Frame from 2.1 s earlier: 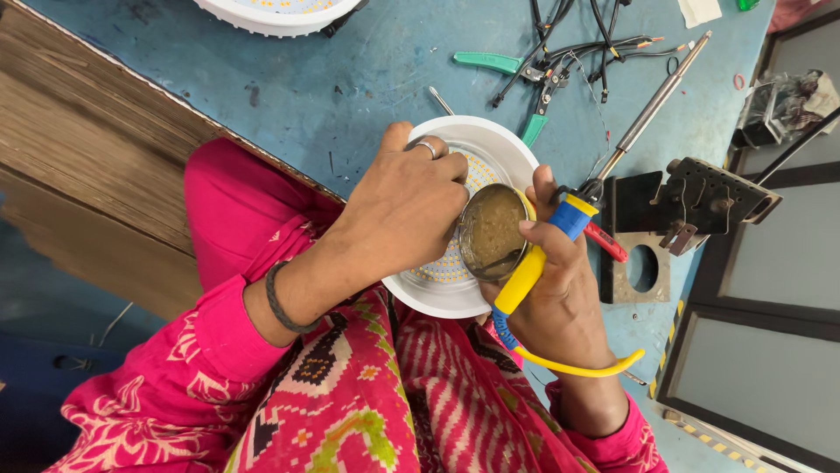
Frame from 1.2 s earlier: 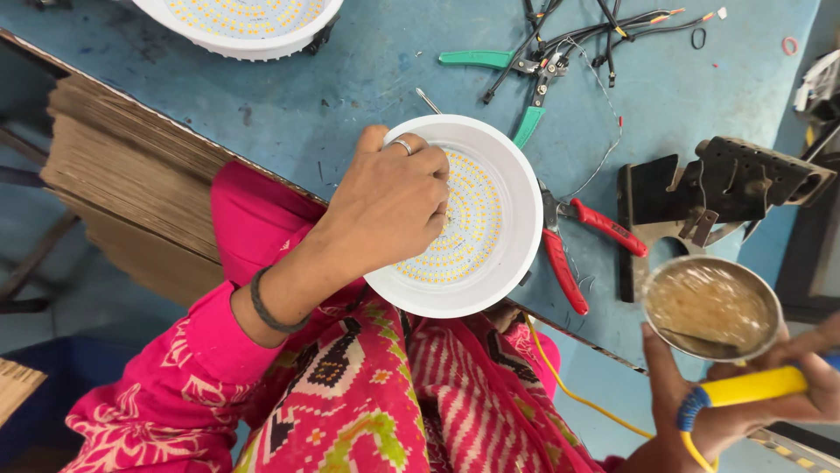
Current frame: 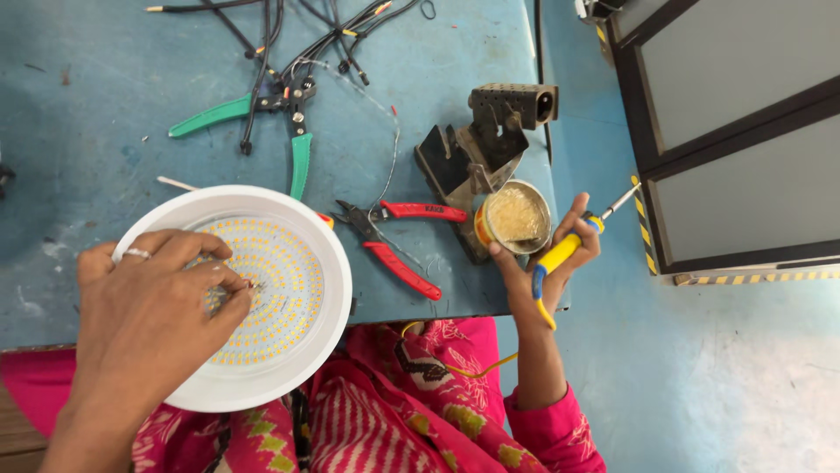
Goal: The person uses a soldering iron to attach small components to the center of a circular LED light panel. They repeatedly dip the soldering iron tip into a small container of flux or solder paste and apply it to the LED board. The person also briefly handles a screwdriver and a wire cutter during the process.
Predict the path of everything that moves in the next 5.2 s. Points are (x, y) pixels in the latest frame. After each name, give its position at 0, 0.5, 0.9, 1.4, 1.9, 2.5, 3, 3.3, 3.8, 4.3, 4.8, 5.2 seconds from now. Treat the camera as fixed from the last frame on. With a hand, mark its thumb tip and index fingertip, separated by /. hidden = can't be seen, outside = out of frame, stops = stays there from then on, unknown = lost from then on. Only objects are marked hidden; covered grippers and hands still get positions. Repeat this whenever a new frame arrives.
yellow and blue soldering iron: (584, 233) (618, 350) (547, 348) (540, 338) (589, 317) (447, 280) (437, 278) (453, 275) (422, 291) (424, 288) (407, 304) (426, 303)
round white LED light panel: (232, 297) (233, 294) (233, 294) (234, 293) (262, 277) (280, 262) stops
left hand: (240, 291)/(231, 289) (242, 289)/(232, 286) (239, 290)/(232, 291) (240, 287)/(232, 287) (256, 285)/(245, 286) (261, 256)/(260, 259) (264, 259)/(253, 264) (260, 262)/(253, 264) (258, 262)/(255, 263) (259, 263)/(256, 261) (257, 261)/(256, 262) (262, 267)/(255, 264)
right hand: (491, 245)/(571, 222) (611, 401)/(620, 358) (569, 365)/(559, 337) (557, 350)/(549, 329) (627, 330)/(592, 315) (469, 280)/(457, 265) (459, 279)/(449, 264) (479, 278)/(466, 263) (438, 295)/(434, 274) (440, 294)/(437, 274) (418, 314)/(415, 292) (438, 315)/(435, 287)

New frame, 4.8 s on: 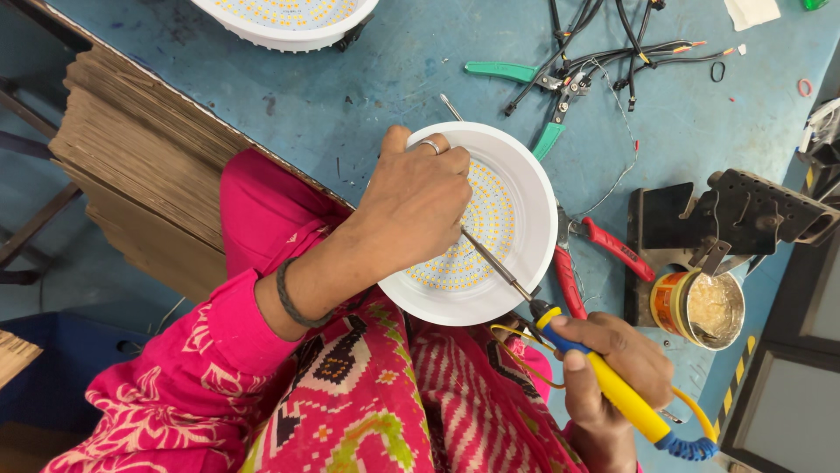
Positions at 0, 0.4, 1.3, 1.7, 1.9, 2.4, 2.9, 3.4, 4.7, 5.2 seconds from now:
yellow and blue soldering iron: (558, 328) (580, 340) (610, 364) (591, 353) (585, 352) (585, 355) (650, 392) (753, 391) (582, 208) (561, 202)
round flux tin: (698, 309) (698, 309) (698, 309) (698, 309) (698, 309) (698, 309) (698, 309) (698, 309) (505, 236) (497, 235)
round white LED light panel: (459, 223) (459, 223) (450, 220) (445, 220) (446, 221) (441, 221) (433, 223) (394, 220) (459, 225) (461, 223)
left hand: (446, 211)/(443, 211) (444, 218)/(440, 213) (432, 225)/(431, 216) (410, 222)/(422, 219) (426, 235)/(430, 226) (438, 208)/(429, 204) (418, 237)/(421, 234) (398, 225)/(398, 213) (448, 224)/(440, 219) (446, 220)/(442, 216)
right hand: (568, 345)/(568, 323) (592, 359)/(592, 331) (636, 401)/(627, 367) (604, 394)/(604, 356) (599, 392)/(599, 353) (599, 394)/(598, 356) (655, 438)/(665, 401) (630, 363)/(723, 384) (488, 284)/(540, 227) (496, 285)/(523, 224)

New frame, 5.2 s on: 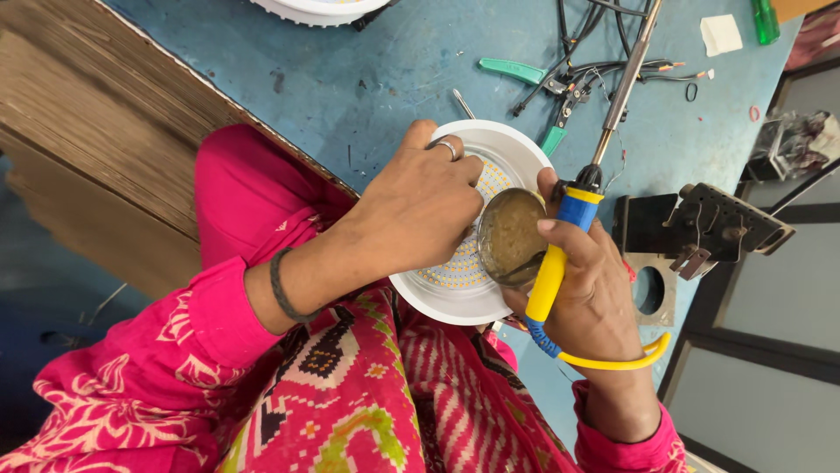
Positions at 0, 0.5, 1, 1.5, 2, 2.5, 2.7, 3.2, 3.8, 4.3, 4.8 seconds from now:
yellow and blue soldering iron: (579, 209) (583, 208) (586, 201) (797, 361) (741, 424) (705, 410) (727, 466) (608, 424) (606, 414) (604, 413) (599, 414)
round flux tin: (513, 236) (516, 239) (522, 232) (666, 312) (666, 362) (645, 353) stops
round white LED light panel: (472, 222) (470, 223) (469, 222) (464, 221) (457, 218) (446, 221) (436, 224) (417, 220) stops
left hand: (457, 218)/(453, 215) (452, 220)/(447, 216) (455, 217)/(449, 214) (455, 216)/(445, 211) (447, 213)/(435, 209) (440, 222)/(429, 218) (431, 228)/(424, 225) (416, 223)/(410, 218) stops
right hand: (503, 284)/(550, 230) (501, 289)/(555, 232) (505, 277)/(559, 224) (601, 333)/(756, 363) (617, 374)/(720, 410) (588, 375)/(690, 408) (647, 446)/(705, 470) (629, 445)/(625, 433) (623, 428)/(620, 421) (621, 426)/(617, 418) (614, 428)/(612, 420)

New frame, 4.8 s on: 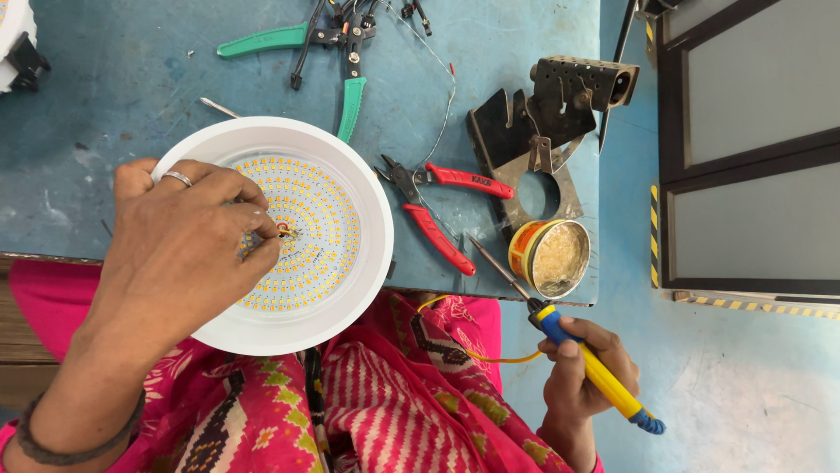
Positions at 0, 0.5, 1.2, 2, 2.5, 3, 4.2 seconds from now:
yellow and blue soldering iron: (554, 325) (612, 320) (577, 279) (453, 279) (448, 278) (455, 279) (475, 287)
round white LED light panel: (270, 236) (275, 235) (303, 212) stops
left hand: (269, 240)/(266, 243) (270, 241)/(268, 242) (291, 213)/(275, 209) (271, 207)/(278, 211) stops
right hand: (570, 332)/(570, 322) (649, 330)/(622, 310) (597, 288)/(585, 279) (464, 292)/(476, 269) (459, 291)/(469, 270) (466, 292)/(473, 273) (493, 311)/(499, 286)

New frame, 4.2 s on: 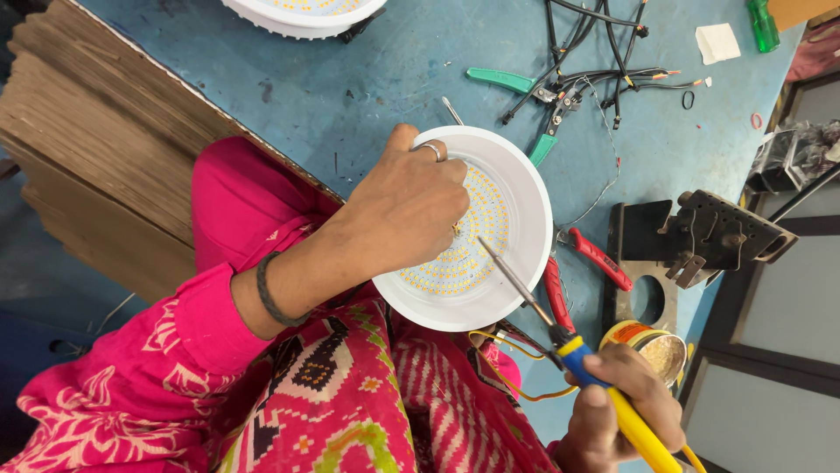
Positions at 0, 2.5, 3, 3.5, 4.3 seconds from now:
yellow and blue soldering iron: (579, 359) (500, 359) (520, 365) (542, 371) (774, 299)
round white LED light panel: (304, 13) (304, 13) (304, 13) (305, 61) (305, 163)
right hand: (594, 387)/(597, 369) (505, 359)/(495, 356) unknown

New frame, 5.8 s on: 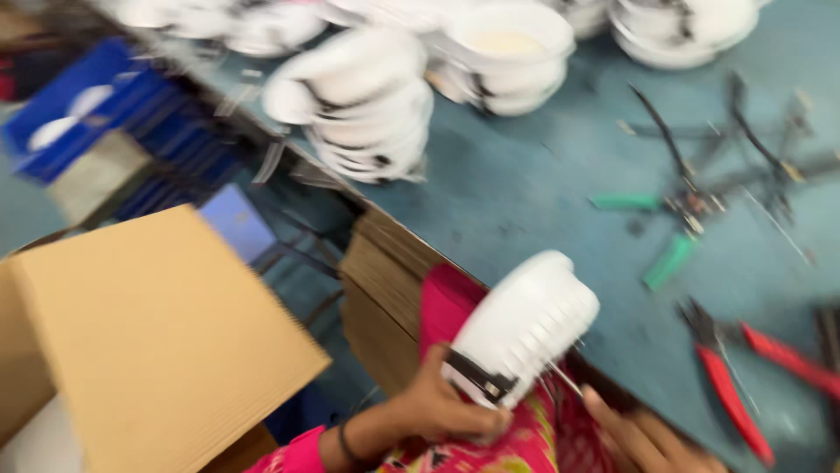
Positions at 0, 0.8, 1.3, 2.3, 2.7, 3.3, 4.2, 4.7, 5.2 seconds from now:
round white LED light panel: (521, 328) (547, 339) (487, 301) (483, 278) (496, 262) (470, 266) (470, 269) (483, 267) (510, 242)
yellow and red screwdriver: (577, 392) (588, 389) (564, 404) (561, 243) stops
short black cable: hidden hidden hidden (680, 106) (658, 131) (583, 288) (593, 313) (614, 317) (592, 287)
left hand: (495, 415)/(486, 363) (478, 414)/(491, 385) (459, 384)/(461, 344) (496, 332)/(486, 303) (507, 322)/(505, 298) (480, 326)/(475, 296) (480, 335)/(475, 306) (491, 334)/(484, 301) (526, 324)/(523, 302)
right hand: (601, 410)/(582, 370) (583, 365)/(582, 338) (575, 386)/(534, 378) (652, 128)/(662, 109) (640, 128)/(629, 96) (541, 275)/(540, 261) (515, 291)/(520, 280) (521, 294)/(526, 282) (555, 274)/(558, 255)

